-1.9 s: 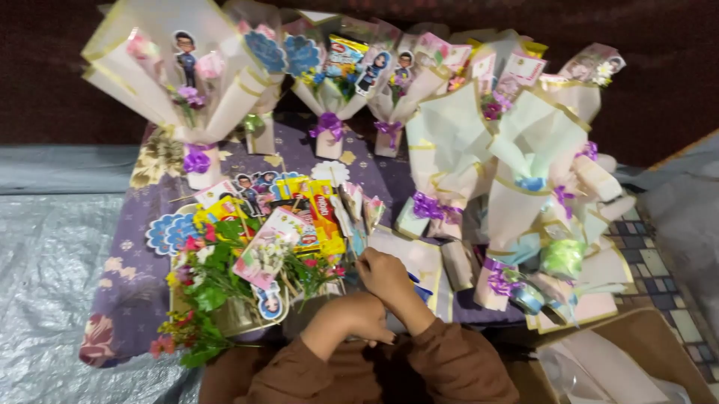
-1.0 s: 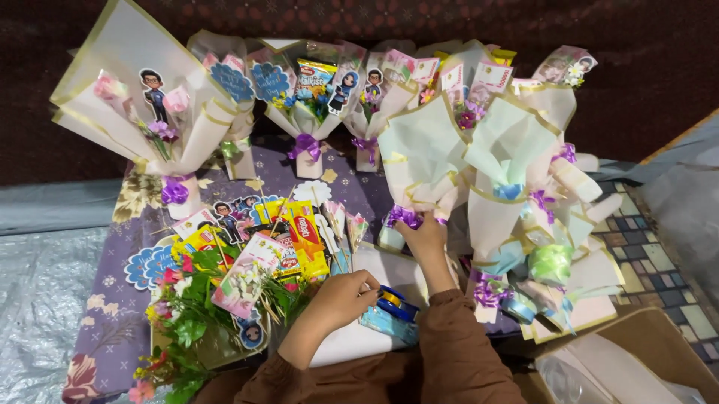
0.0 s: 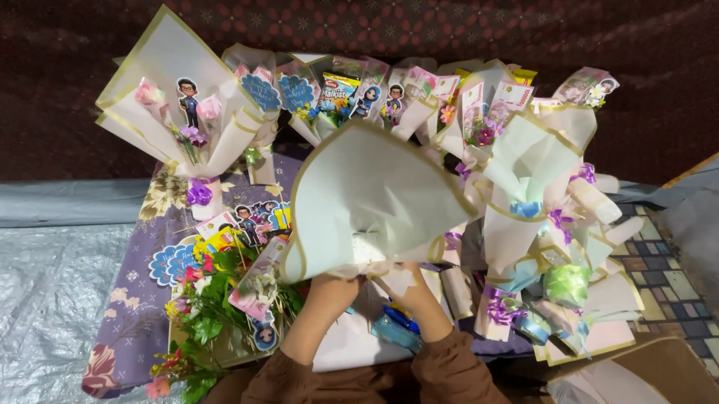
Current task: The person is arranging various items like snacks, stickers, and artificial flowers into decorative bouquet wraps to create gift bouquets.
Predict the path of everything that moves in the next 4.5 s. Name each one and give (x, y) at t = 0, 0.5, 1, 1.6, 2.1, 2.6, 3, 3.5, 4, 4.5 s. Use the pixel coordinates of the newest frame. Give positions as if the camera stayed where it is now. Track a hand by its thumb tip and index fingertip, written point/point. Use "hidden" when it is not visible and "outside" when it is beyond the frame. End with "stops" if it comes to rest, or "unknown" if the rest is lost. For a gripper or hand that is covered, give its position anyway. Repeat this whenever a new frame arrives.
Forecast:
pale green bouquet wrap with purple bow: (373, 208) (273, 142) (242, 144) (200, 146) (225, 148) (185, 150) (176, 152) (192, 144) (223, 143) (231, 144)
yellow Nabati wafer packet on a stick: (322, 251) (322, 251) (322, 251) (322, 251) (322, 251) (322, 251) (297, 255) (319, 217) (401, 212) (406, 215)
left hand: (368, 265)/(344, 235) (347, 245)/(324, 229) (336, 238)/(309, 226) (327, 226)/(293, 211) (332, 233)/(299, 211) (313, 228)/(279, 201) (311, 229)/(272, 201) (316, 232)/(279, 205) (332, 230)/(298, 211) (331, 229)/(301, 211)
right hand: (371, 272)/(375, 249) (407, 237)/(404, 228) (365, 263)/(374, 264) (364, 264)/(367, 266) (364, 261)/(371, 266) (337, 257)/(343, 259) (329, 257)/(338, 261) (365, 232)/(369, 229) (391, 234)/(400, 218) (402, 234)/(408, 220)

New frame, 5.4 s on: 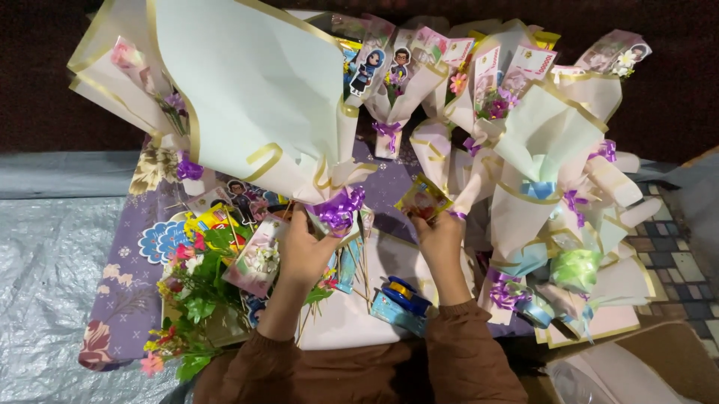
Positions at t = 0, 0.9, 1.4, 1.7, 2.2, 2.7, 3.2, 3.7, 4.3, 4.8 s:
pale green bouquet wrap with purple bow: (275, 118) (337, 140) (333, 150) (339, 157) (343, 150) (346, 150) (349, 152) (383, 177) (386, 193) (381, 203)
yellow Nabati wafer packet on a stick: (424, 200) (452, 214) (436, 178) (435, 170) (454, 176) (451, 182) (534, 203) (520, 220) (453, 210) (471, 204)
left hand: (347, 223)/(316, 203) (385, 239)/(353, 223) (382, 251)/(356, 229) (394, 250)/(366, 234) (387, 247)/(365, 237) (394, 255)/(371, 230) (391, 245)/(360, 225) (402, 249)/(377, 230) (399, 249)/(382, 232) (391, 256)/(381, 244)
right hand: (414, 221)/(421, 213) (423, 228)/(435, 218) (422, 220)/(426, 217) (419, 217)/(423, 209) (445, 212)/(443, 204) (437, 211)/(443, 199) (508, 227)/(529, 212) (465, 232)/(495, 216) (427, 232)/(436, 226) (438, 229)/(454, 219)

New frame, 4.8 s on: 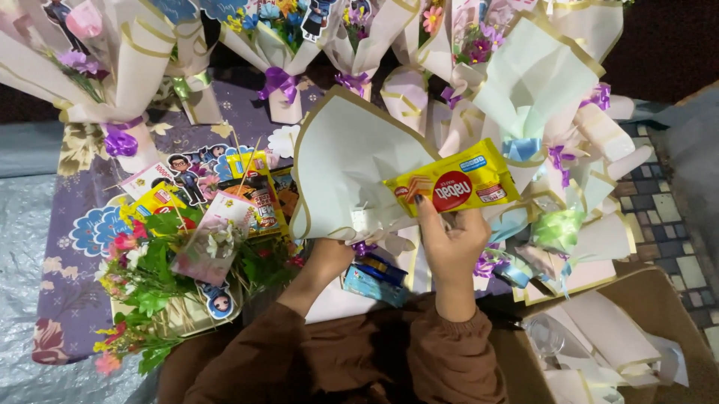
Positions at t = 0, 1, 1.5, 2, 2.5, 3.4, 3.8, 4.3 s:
pale green bouquet wrap with purple bow: (357, 174) (360, 169) (358, 172) (356, 182) (360, 168) (358, 179) (362, 177) (369, 146)
yellow Nabati wafer packet on a stick: (454, 184) (466, 182) (443, 183) (431, 181) (437, 186) (413, 189) (415, 189) (413, 183)
left hand: (370, 233)/(359, 219) (359, 235)/(359, 232) (355, 235)/(356, 236) (353, 232)/(354, 236) (351, 234)/(351, 240) (351, 235)/(355, 227) (348, 235)/(350, 228) (353, 238)/(351, 229)
right hand: (420, 204)/(438, 192) (429, 198)/(448, 195) (415, 201)/(434, 192) (409, 203)/(423, 189) (418, 196)/(435, 189) (404, 199)/(420, 194) (404, 200)/(421, 192) (414, 192)/(434, 176)

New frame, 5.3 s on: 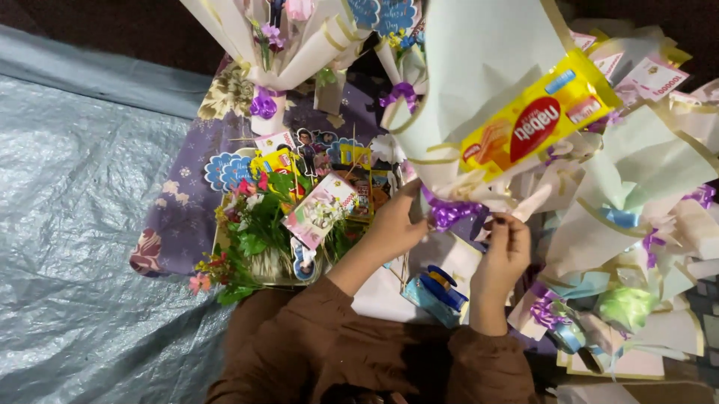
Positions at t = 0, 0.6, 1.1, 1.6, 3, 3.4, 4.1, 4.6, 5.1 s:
pale green bouquet wrap with purple bow: (466, 101) (319, 72) (318, 66) (332, 66) (334, 67) (333, 61) (364, 69) (384, 91) (403, 113)
yellow Nabati wafer packet on a stick: (537, 118) (404, 50) (405, 42) (421, 44) (422, 46) (412, 42) (415, 58) (417, 69) (442, 102)
black Malkist cracker packet on a stick: (359, 195) hidden hidden hidden (391, 203) (445, 190) (484, 207) (485, 203) (528, 204)
yellow Nabati wafer packet on a stick: hidden hidden hidden hidden (378, 226) (399, 221) (422, 220) (450, 197) (491, 201)
left hand: (443, 217)/(426, 180) (380, 178)/(356, 143) (378, 177)/(355, 144) (381, 182)/(362, 145) (392, 180)/(371, 150) (390, 174)/(371, 145) (413, 184)/(392, 158) (421, 213)/(413, 183) (418, 222)/(397, 195)
right hand: (499, 218)/(496, 214) (367, 209)/(375, 208) (364, 198)/(367, 200) (366, 199)/(374, 194) (385, 212)/(393, 203) (458, 181)/(460, 179) (504, 202)/(495, 203) (501, 208)/(492, 204) (538, 204)/(528, 200)

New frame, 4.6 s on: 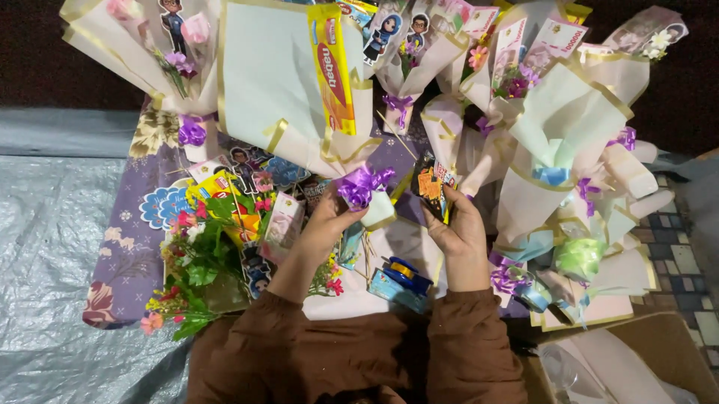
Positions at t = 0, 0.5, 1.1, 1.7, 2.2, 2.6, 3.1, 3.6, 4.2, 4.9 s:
pale green bouquet wrap with purple bow: (294, 101) (320, 119) (349, 147) (349, 153) stops
yellow Nabati wafer packet on a stick: (331, 71) (365, 98) (381, 147) stops
black Malkist cracker packet on a stick: (433, 186) (465, 181) (433, 189) (425, 189) (459, 183) (449, 189) (397, 208) (397, 203) (422, 186) (457, 180)
yellow Nabati wafer packet on a stick: (401, 186) (435, 184) (384, 197) (365, 206) (336, 199) (300, 210) (305, 216) stops
left hand: (369, 210)/(358, 182) (369, 220)/(347, 196) (361, 221)/(348, 187) (367, 204)/(358, 214) (327, 188)/(322, 176) (306, 182)/(287, 167) (366, 224)/(370, 204) (344, 220)/(367, 209) (361, 213)/(368, 210) (371, 221)/(369, 197)
right hand: (450, 187)/(442, 185) (478, 178)/(470, 176) (450, 187)/(440, 183) (440, 190)/(431, 184) (469, 183)/(461, 178) (462, 191)/(456, 184) (413, 207)/(416, 201) (413, 205)/(414, 196) (439, 191)/(435, 187) (477, 183)/(472, 180)

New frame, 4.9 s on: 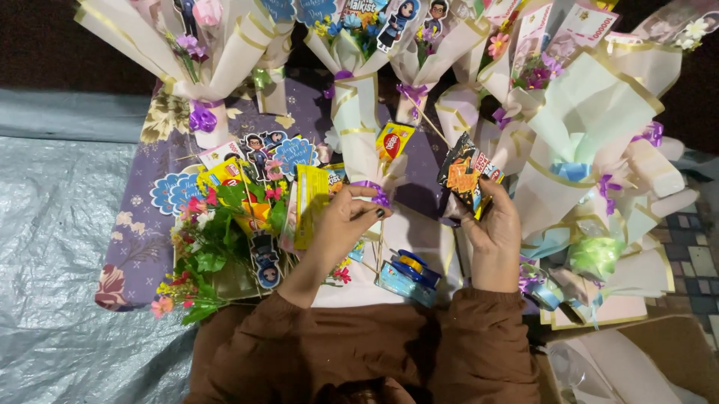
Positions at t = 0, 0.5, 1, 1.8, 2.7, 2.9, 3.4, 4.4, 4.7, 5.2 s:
pale green bouquet wrap with purple bow: (359, 144) (359, 144) (359, 144) (359, 144) (366, 152) (364, 151) (374, 143) (328, 119) (385, 139) (428, 220)
yellow Nabati wafer packet on a stick: (393, 141) (393, 141) (393, 141) (393, 141) (395, 145) (395, 145) (422, 120) (365, 128) (434, 194) (441, 276)
black Malkist cracker packet on a stick: (469, 176) (467, 173) (471, 175) (481, 176) (484, 176) (485, 176) (508, 176) (589, 217) (660, 323) (532, 305)
left hand: (379, 215)/(378, 191) (392, 230)/(390, 212) (424, 243)/(424, 234) (428, 291)/(444, 289) (385, 214)/(357, 180) (381, 214)/(353, 179) (370, 189)/(344, 167) (375, 238)/(379, 218) (370, 245)/(369, 222) (368, 253)/(370, 232)
right hand: (490, 180)/(484, 177) (485, 180)/(492, 174) (485, 183)/(494, 175) (496, 182)/(505, 175) (496, 182)/(506, 175) (498, 180)/(508, 174) (525, 183)/(528, 178) (614, 225)/(631, 209) (675, 342)/(717, 323) (540, 336)/(556, 305)

